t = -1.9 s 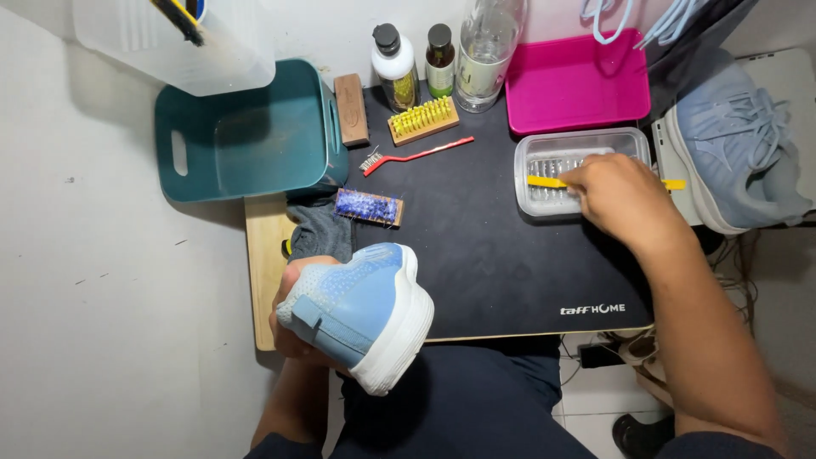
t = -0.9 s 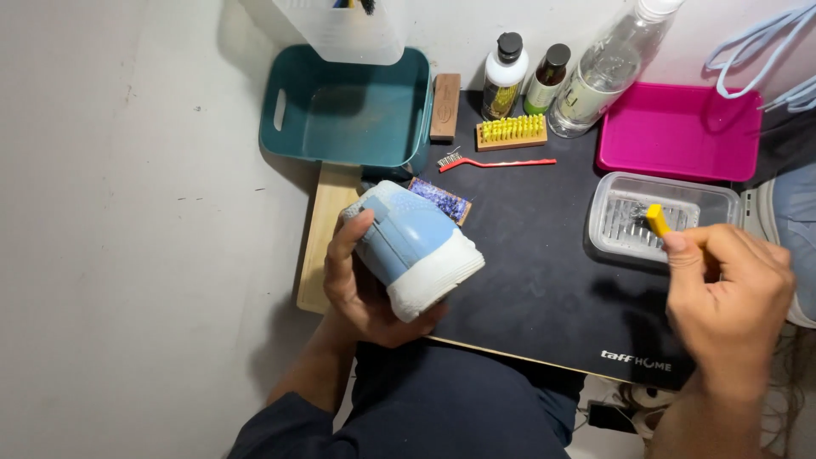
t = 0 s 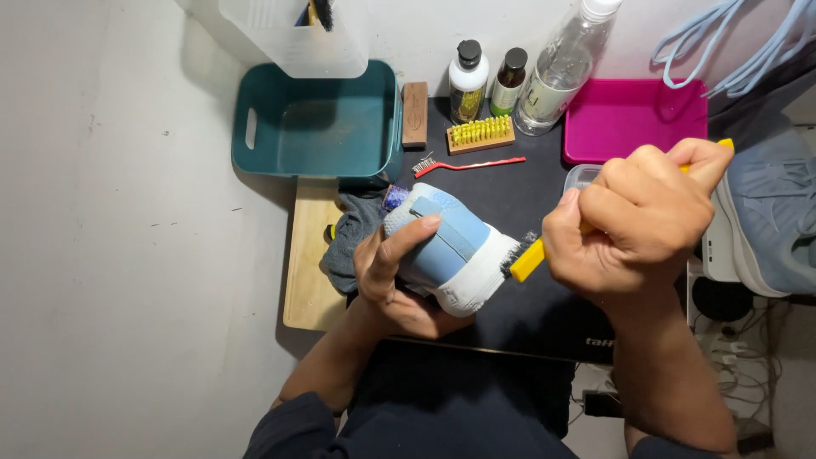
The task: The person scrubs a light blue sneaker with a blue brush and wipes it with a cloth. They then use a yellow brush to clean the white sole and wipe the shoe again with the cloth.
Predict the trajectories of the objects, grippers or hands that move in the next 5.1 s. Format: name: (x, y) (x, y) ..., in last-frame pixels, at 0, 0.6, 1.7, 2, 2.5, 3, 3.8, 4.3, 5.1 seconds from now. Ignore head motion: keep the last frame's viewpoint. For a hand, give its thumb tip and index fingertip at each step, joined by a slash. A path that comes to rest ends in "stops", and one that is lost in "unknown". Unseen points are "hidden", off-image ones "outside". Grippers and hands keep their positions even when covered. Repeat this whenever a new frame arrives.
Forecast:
light blue sneaker: (449, 246) (421, 280) (442, 310) (447, 314) (441, 325) (425, 317) (423, 318) (421, 315) (416, 311)
yellow long-handled brush: (612, 214) (564, 240) (558, 315) (565, 320) (549, 325) (521, 295) (506, 340) (522, 312) (521, 318)
left hand: (467, 288)/(431, 226) (417, 319)/(408, 285) (423, 360)/(424, 345) (436, 378)/(434, 344) (429, 387)/(430, 360) (396, 338)/(396, 350) (398, 341)/(397, 354) (394, 309)/(398, 324) (388, 345)/(375, 369)
right hand: (591, 197)/(612, 243) (544, 216)/(577, 256) (514, 295)/(547, 348) (525, 300)/(555, 354) (513, 303)/(550, 353) (494, 275)/(529, 314) (468, 321)/(513, 357) (502, 282)/(524, 329) (495, 285)/(522, 337)

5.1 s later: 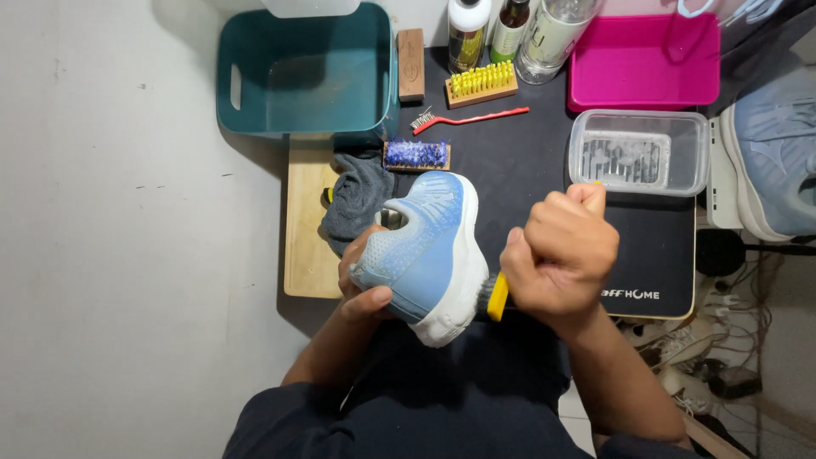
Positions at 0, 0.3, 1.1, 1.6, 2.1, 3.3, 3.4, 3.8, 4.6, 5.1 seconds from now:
light blue sneaker: (427, 259) (429, 256) (436, 251) (436, 252) (435, 256) (435, 254) (441, 252) (499, 251) (532, 240) (531, 235)
yellow long-handled brush: (542, 255) (527, 265) (528, 199) (528, 221) (522, 255) (533, 269) (551, 245) (653, 246) (743, 252) (703, 268)
left hand: (400, 296)/(388, 319) (397, 288)/(386, 313) (404, 293)/(397, 280) (406, 293)/(393, 275) (408, 302)/(407, 290) (439, 290)/(437, 281) (444, 286)/(443, 278) (490, 295)/(499, 252) (544, 290)/(552, 244) (543, 295)/(548, 238)
right hand: (513, 222)/(542, 275) (491, 244)/(524, 291) (502, 184)/(538, 218) (495, 203)/(536, 238) (485, 234)/(526, 276) (504, 240)/(537, 289) (528, 212)/(559, 261) (630, 221)/(651, 281) (717, 241)/(715, 285) (652, 239)/(662, 291)

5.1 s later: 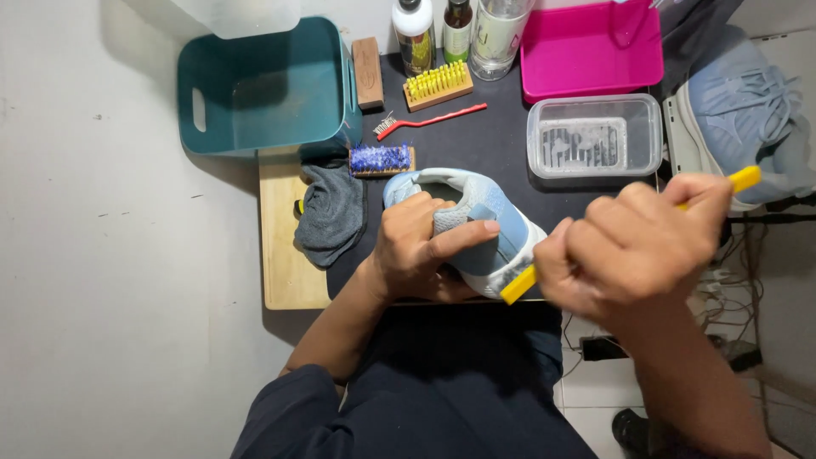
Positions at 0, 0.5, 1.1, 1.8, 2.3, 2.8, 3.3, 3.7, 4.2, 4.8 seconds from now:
light blue sneaker: (478, 223) (470, 228) (455, 230) (425, 234) (443, 222) (467, 207) (483, 173) (488, 165) (482, 195) (498, 199)
yellow long-handled brush: (630, 237) (600, 221) (569, 205) (522, 221) (560, 227) (601, 249) (644, 210) (645, 198) (604, 202) (593, 220)
left hand: (497, 281)/(491, 223) (475, 279)/(474, 229) (453, 286)/(449, 235) (418, 295)/(425, 251) (448, 276)/(434, 222) (482, 254)/(449, 192) (485, 212)/(469, 139) (494, 221)/(499, 110) (472, 246)/(500, 148) (488, 241)/(516, 146)
right hand: (582, 214)/(596, 264) (564, 199)/(599, 251) (541, 182)/(577, 227) (486, 205)/(523, 246) (531, 199)/(561, 255) (560, 231)/(566, 279) (602, 200)/(591, 235) (601, 180)/(608, 227) (592, 187)/(605, 223) (570, 211)/(566, 243)

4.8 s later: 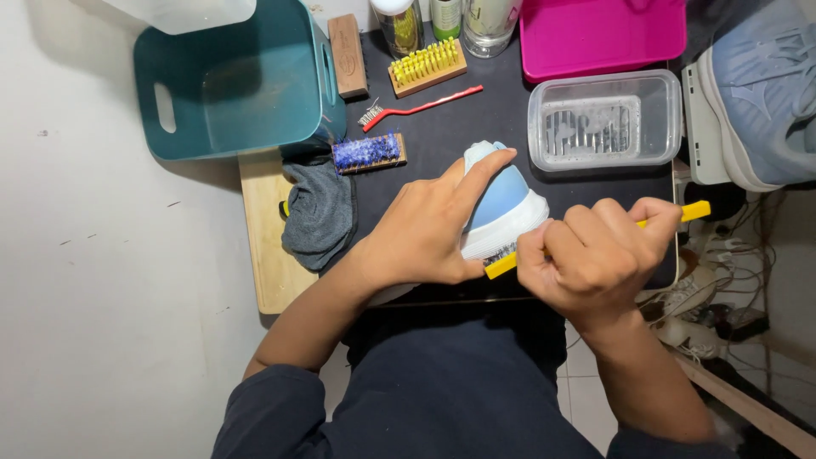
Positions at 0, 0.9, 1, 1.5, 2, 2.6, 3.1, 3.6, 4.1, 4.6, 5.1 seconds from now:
light blue sneaker: (491, 212) (487, 209) (484, 209) (487, 208) (486, 207) (483, 209) (481, 215) (481, 219) (475, 227) (469, 229) (470, 243)
yellow long-handled brush: (597, 240) (584, 231) (644, 207) (576, 217) (591, 192) (594, 202) (636, 186) (571, 228) (618, 176) (575, 217) (614, 175)
left hand: (482, 256)/(509, 153) (474, 254)/(498, 146) (476, 260)/(494, 146) (475, 257)/(499, 147) (476, 259)/(498, 149) (477, 264)/(496, 151) (476, 268)/(492, 157) (479, 269)/(494, 163) (470, 279)/(488, 175) (467, 280)/(483, 181) (461, 289)/(478, 200)
right hand: (571, 228)/(567, 266) (537, 210)/(546, 253) (608, 192)/(604, 231) (522, 198)/(540, 239) (533, 179)/(551, 216) (533, 182)/(548, 224) (594, 166)/(595, 214) (518, 207)/(535, 254) (588, 162)/(600, 209) (539, 200)/(562, 249) (586, 162)/(603, 205)

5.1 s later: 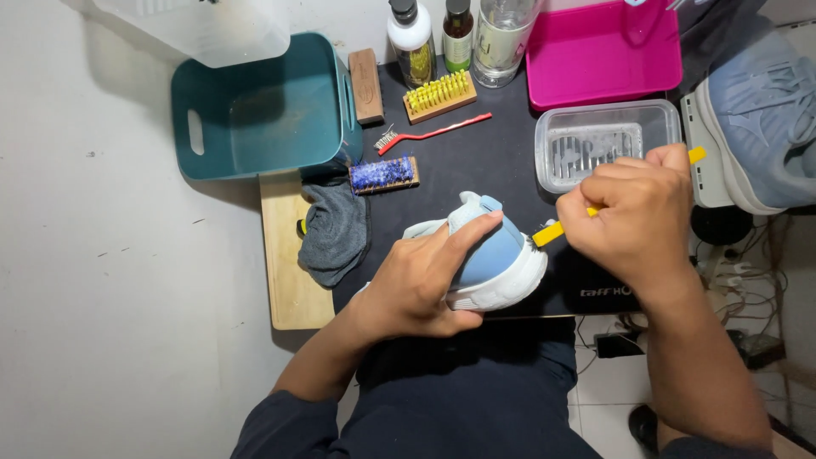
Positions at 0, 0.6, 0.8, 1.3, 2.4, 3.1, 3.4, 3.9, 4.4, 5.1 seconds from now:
light blue sneaker: (483, 259) (475, 259) (472, 261) (461, 259) (318, 288) (373, 286) (433, 284) (443, 289) (374, 307) (367, 262)
yellow long-handled brush: (618, 198) (614, 210) (587, 254) (615, 233) (495, 211) (413, 232) stops
gray and yellow cloth: (333, 233) (333, 233) (333, 233) (333, 233) (333, 233) (333, 233) (333, 233) (306, 243) (294, 328) (272, 331)
left hand: (474, 303)/(492, 218) (470, 304)/(481, 222) (473, 304)/(482, 223) (460, 302)/(463, 220) (375, 324)/(282, 282) (390, 359)/(312, 238) (421, 355)/(372, 220) (299, 248)/(288, 226) (262, 386)/(274, 326) (322, 392)/(333, 379)
right hand: (592, 185)/(609, 225) (580, 197)/(597, 240) (545, 234)/(568, 285) (592, 211)/(607, 265) (470, 202)/(480, 213) (439, 293)/(387, 234) (479, 273)/(462, 249) (500, 285)/(467, 254) (388, 324)/(433, 314) (365, 282)/(374, 276)

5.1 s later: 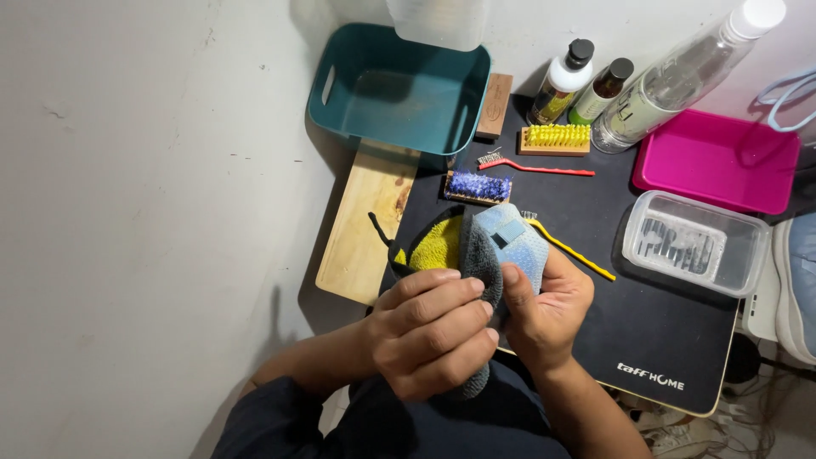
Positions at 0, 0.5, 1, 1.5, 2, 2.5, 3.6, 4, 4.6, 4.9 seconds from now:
light blue sneaker: (507, 252) (501, 241) (540, 233) (563, 288) (562, 339) (545, 301) (508, 267) (486, 281) (456, 260) (459, 262)
yellow long-handled brush: (569, 249) (569, 249) (569, 249) (569, 249) (569, 249) (569, 249) (569, 249) (569, 249) (569, 256) (735, 280)
gray and yellow cloth: (453, 274) (454, 271) (495, 305) (463, 284) (385, 216) (393, 196) stops
left hand: (486, 344)/(489, 337) (483, 360)/(500, 343) (510, 340)/(509, 337) (480, 349)/(466, 326) (406, 231)/(394, 184) (521, 355)/(506, 287) (460, 285)/(459, 221) (440, 320)/(447, 235) (432, 301)/(424, 221) (430, 300)/(428, 224)
right hand: (509, 268)/(500, 268) (509, 252)/(509, 282) (578, 225)/(550, 227) (574, 313)/(603, 297) (564, 320)/(516, 350) (604, 335)/(588, 284) (549, 332)/(625, 238) (541, 331)/(563, 228) (568, 258)/(570, 260) (721, 282)/(725, 280)

